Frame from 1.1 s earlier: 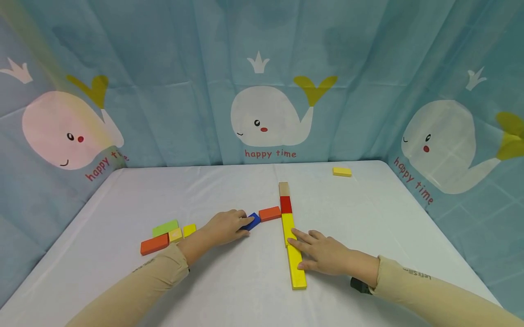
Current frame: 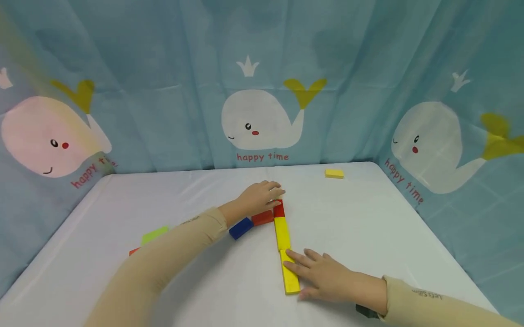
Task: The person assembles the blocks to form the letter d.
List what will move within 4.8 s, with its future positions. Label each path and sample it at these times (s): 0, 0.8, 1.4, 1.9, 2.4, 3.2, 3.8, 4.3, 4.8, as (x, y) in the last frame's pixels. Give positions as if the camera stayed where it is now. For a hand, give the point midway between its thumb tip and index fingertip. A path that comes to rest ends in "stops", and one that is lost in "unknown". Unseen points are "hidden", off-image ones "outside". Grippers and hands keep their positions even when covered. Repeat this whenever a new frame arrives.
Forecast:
pale yellow rectangular block: (334, 173) (334, 173) (333, 173) (323, 179) (314, 183) (308, 183) (283, 191) (239, 211) (218, 228)
left hand: (277, 200) (333, 186) (328, 186) (318, 186) (306, 192) (304, 191) (278, 201) (233, 223) (210, 240)
right hand: (284, 285) (298, 289) (299, 293) (298, 282) (294, 277) (294, 275) (284, 267) unknown

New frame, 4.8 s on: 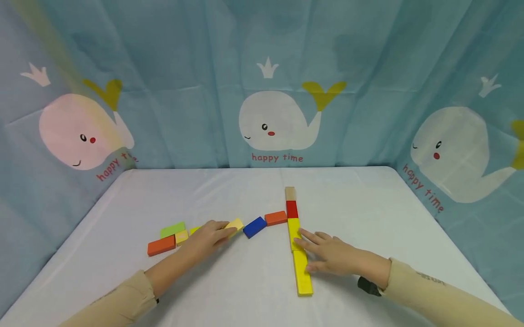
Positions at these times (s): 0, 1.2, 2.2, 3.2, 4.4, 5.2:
pale yellow rectangular block: (233, 226) (239, 242) stops
orange-red rectangular block: (161, 245) (161, 245) (161, 245) hidden (172, 249) (225, 277)
left hand: (225, 238) (233, 253) (237, 253) (172, 250) (167, 257) (220, 287)

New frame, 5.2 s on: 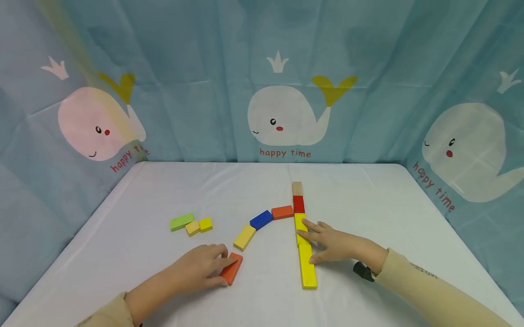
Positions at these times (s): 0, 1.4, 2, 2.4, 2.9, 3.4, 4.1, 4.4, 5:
orange-red rectangular block: (232, 268) (244, 263) stops
left hand: (227, 277) (243, 272) (243, 269) (236, 261) (241, 268) (240, 273) (186, 233) (177, 228) (174, 230)

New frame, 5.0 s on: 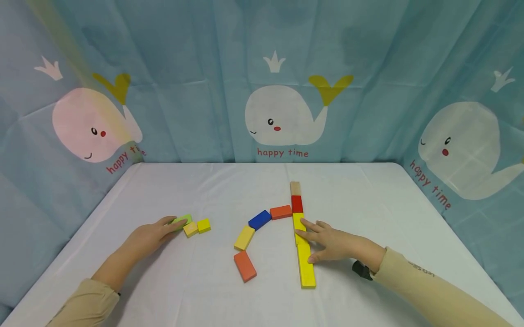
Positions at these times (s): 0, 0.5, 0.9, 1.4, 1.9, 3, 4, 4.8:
light green rectangular block: (182, 221) (182, 221) (176, 220) (184, 222) (201, 229) (248, 269) (270, 284) (269, 285)
left hand: (172, 232) (171, 231) (166, 229) (174, 233) (193, 240) (234, 275) (261, 295) (249, 277)
right hand: (297, 251) (297, 250) (297, 251) (291, 240) (290, 244) unknown

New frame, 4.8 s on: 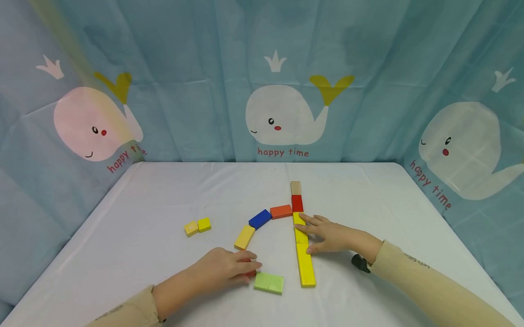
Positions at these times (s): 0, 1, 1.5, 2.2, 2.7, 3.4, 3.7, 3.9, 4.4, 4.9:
small pale yellow square block: (192, 229) (192, 229) (193, 231) (203, 233) (228, 243) (273, 274) (287, 289) (291, 291) (294, 284) (295, 284)
left hand: (250, 276) (190, 230) (187, 233) (198, 235) (224, 249) (269, 281) (284, 295) (289, 297) stops

